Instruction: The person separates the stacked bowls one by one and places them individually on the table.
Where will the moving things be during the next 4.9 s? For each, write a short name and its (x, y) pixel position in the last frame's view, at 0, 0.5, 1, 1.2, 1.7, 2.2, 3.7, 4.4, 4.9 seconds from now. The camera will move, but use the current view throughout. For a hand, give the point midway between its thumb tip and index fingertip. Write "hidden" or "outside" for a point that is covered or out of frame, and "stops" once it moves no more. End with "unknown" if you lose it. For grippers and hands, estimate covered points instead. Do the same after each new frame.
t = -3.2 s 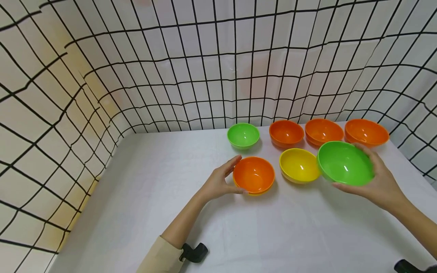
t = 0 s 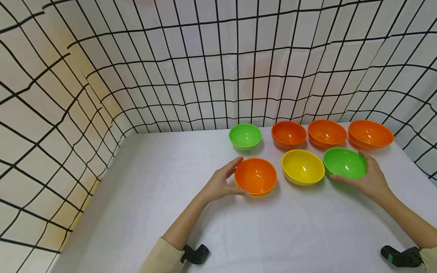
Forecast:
right hand: (350, 162) (350, 162) (353, 160) (362, 154) (371, 148) (343, 147) (268, 161) (257, 167) (256, 172)

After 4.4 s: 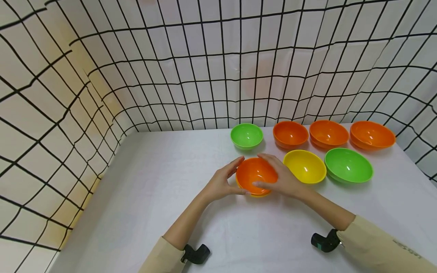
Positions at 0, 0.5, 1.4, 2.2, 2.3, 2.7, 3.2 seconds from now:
orange plastic bowl: (257, 176) (257, 175) (257, 175) (265, 167) (269, 165) (285, 161) (328, 163)
right hand: (258, 167) (257, 172) (258, 175) (267, 166) (271, 164) (287, 161) (328, 162)

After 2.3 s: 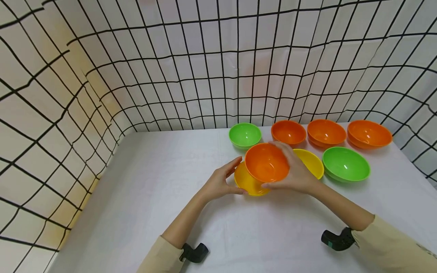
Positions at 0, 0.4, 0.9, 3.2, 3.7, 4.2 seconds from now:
orange plastic bowl: (267, 163) (282, 159) (325, 160) hidden (396, 167) (397, 168)
right hand: (269, 162) (284, 159) (325, 160) unknown

